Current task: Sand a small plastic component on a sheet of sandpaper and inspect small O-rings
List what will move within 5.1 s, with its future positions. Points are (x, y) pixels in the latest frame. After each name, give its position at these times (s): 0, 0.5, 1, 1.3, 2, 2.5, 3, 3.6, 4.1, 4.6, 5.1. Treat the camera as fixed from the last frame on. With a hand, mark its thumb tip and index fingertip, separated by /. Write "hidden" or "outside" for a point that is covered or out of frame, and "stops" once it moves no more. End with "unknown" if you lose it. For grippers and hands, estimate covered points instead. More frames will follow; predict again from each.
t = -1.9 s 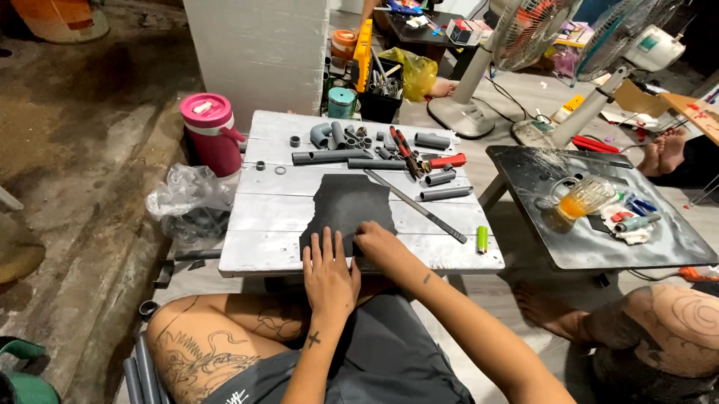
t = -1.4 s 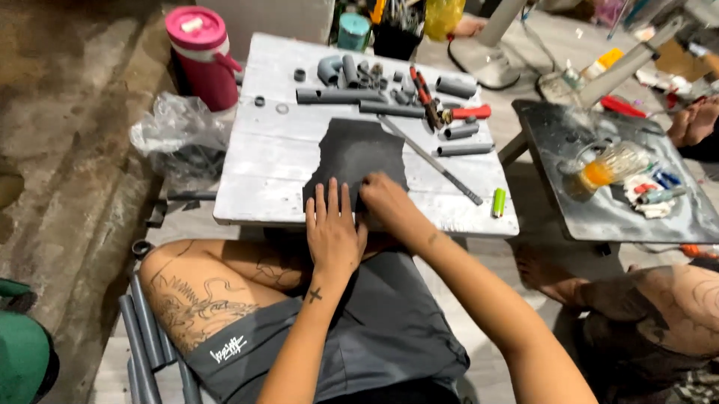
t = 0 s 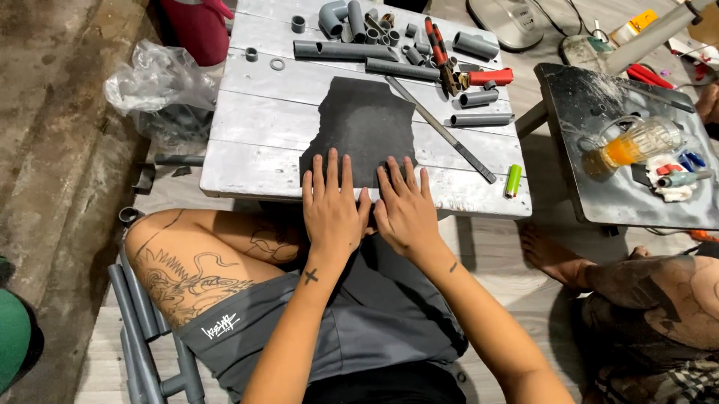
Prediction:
small thin gray plastic ring: hidden hidden hidden (383, 110) hidden hidden (390, 163) stops
right hand: (379, 203)/(379, 170) (365, 143)/(365, 118) (378, 182)/(376, 154) (368, 132)/(372, 108) (370, 153)/(376, 126) (372, 132)/(374, 111) (404, 165)/(399, 153) (375, 190)/(379, 165) (378, 183)/(374, 168) (402, 196)/(394, 177) (387, 167)/(381, 137)

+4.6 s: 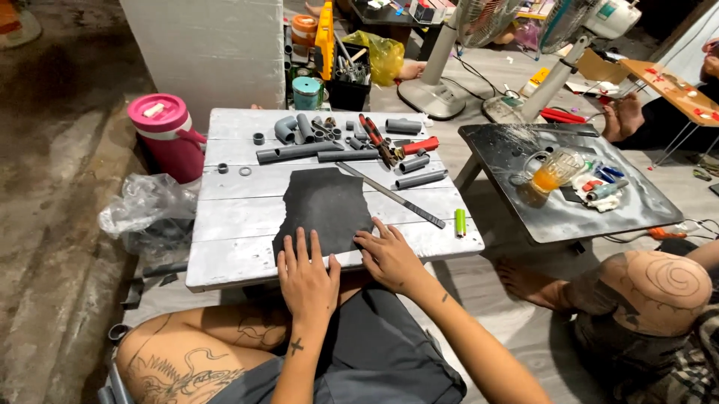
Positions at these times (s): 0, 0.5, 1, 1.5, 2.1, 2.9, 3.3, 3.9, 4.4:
right hand: (363, 254)/(354, 240) (345, 233)/(336, 209) (329, 242)/(314, 215) (377, 236)/(361, 221) (351, 247)/(347, 239) (345, 243)/(339, 220) (355, 246)/(343, 228) (353, 260)/(333, 239) (345, 226)/(338, 217)

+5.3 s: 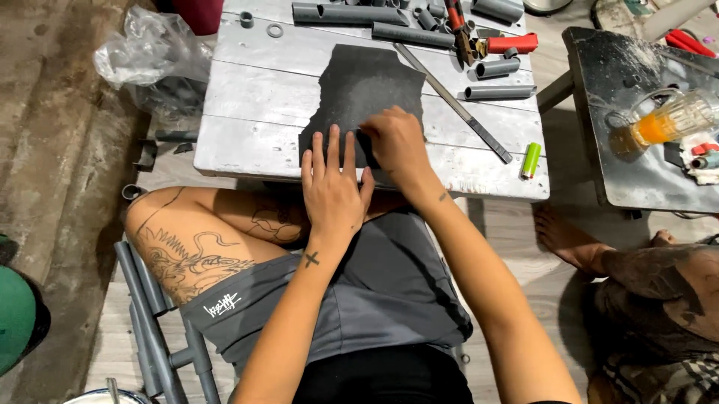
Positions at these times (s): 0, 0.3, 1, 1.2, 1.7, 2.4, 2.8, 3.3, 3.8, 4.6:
small thin gray plastic ring: (365, 118) (355, 114) (394, 209) (399, 218) (401, 230) (396, 223) (399, 189) (402, 158) hidden hidden
left hand: (366, 167)/(351, 134) (364, 169)/(352, 137) (398, 213)/(397, 198) (397, 214)/(399, 217) (383, 221)/(398, 226) (386, 208)/(397, 204) (388, 197)/(401, 189) (367, 172)/(362, 150) (375, 172)/(355, 137) (371, 169)/(354, 137)
right hand: (366, 127)/(364, 133) (347, 113)/(350, 95) (390, 211)/(391, 192) (393, 220)/(397, 203) (400, 225)/(408, 219) (399, 218)/(396, 217) (394, 193)/(388, 199) (394, 166)/(395, 163) (392, 144)/(384, 138) (407, 153)/(399, 158)

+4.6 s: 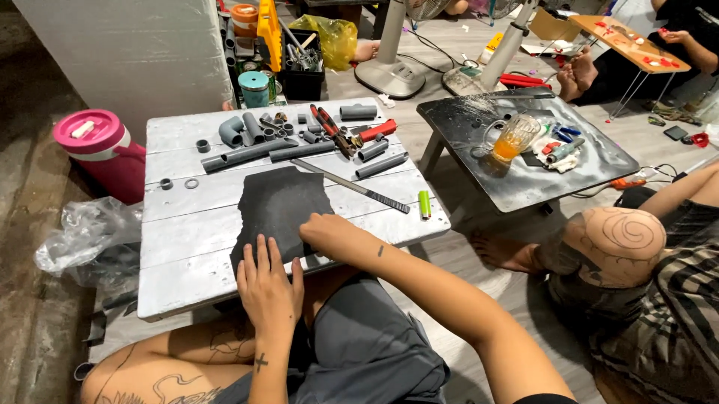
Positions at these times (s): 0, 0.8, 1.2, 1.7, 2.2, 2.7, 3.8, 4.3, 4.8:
left hand: (293, 259)/(270, 240) (294, 259)/(271, 240) (292, 266)/(271, 247) (298, 263)/(281, 238) (306, 264)/(307, 245) (308, 271)/(313, 250) (303, 268)/(298, 258) (291, 264)/(290, 258) (294, 243)/(279, 233)
right hand: (325, 235)/(320, 242) (322, 245)/(319, 248) (262, 217)/(258, 216) (303, 244)/(298, 238) (306, 260)/(294, 260) (312, 261)/(303, 270) (306, 263)/(298, 268) (309, 250)/(303, 265) (318, 233)/(311, 223)

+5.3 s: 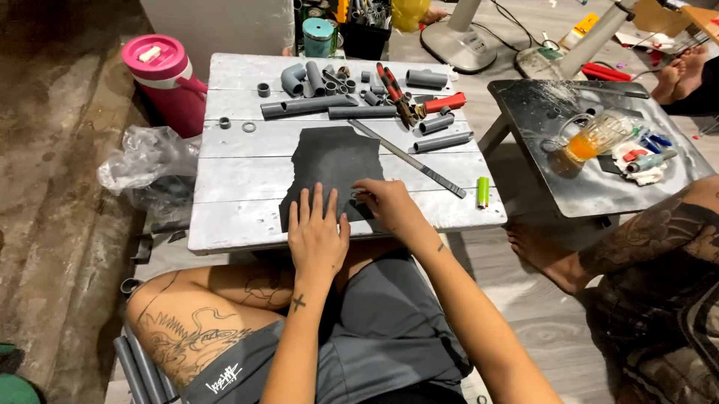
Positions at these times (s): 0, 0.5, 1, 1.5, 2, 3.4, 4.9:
small thin gray plastic ring: (355, 199) (359, 209) (364, 223) (371, 242) (387, 279) hidden (372, 261)
left hand: (344, 216)/(335, 192) (342, 215)/(334, 191) (342, 215)/(335, 191) (370, 249)/(367, 232) (378, 282)/(379, 275) (351, 257)/(360, 272) (370, 254)/(371, 247)
right hand: (359, 195)/(352, 187) (361, 201)/(349, 199) (364, 203)/(358, 204) (370, 247)/(370, 233) (387, 286)/(386, 271) (387, 258)/(386, 264) (381, 255)/(373, 261)

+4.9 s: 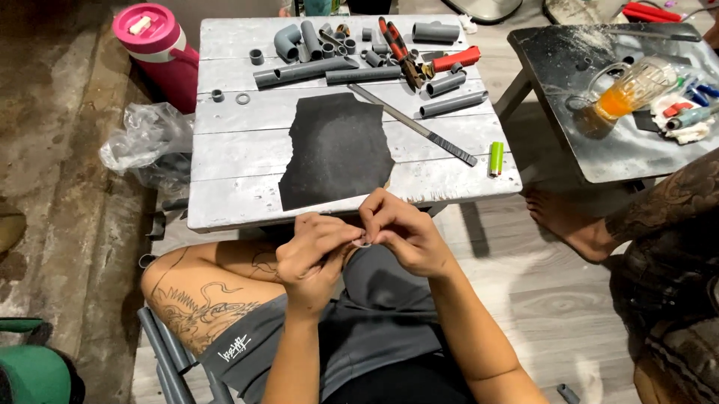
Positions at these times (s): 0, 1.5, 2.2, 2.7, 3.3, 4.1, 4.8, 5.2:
small thin gray plastic ring: (363, 241) (366, 245) (357, 236) (348, 235) (336, 212) hidden hidden hidden
left hand: (360, 233)/(360, 227) (349, 239)/(354, 243) (353, 229)/(349, 234) (341, 227)/(336, 231) (323, 216)/(328, 214) (327, 223)/(304, 177) (322, 199)/(309, 174) (324, 199)/(311, 174)
right hand: (372, 234)/(366, 240) (370, 242)/(373, 246) (361, 240)/(360, 243) (353, 236)/(351, 239) (342, 215)/(338, 213) (319, 182)/(320, 186) (342, 190)/(339, 187) (347, 185)/(342, 183)

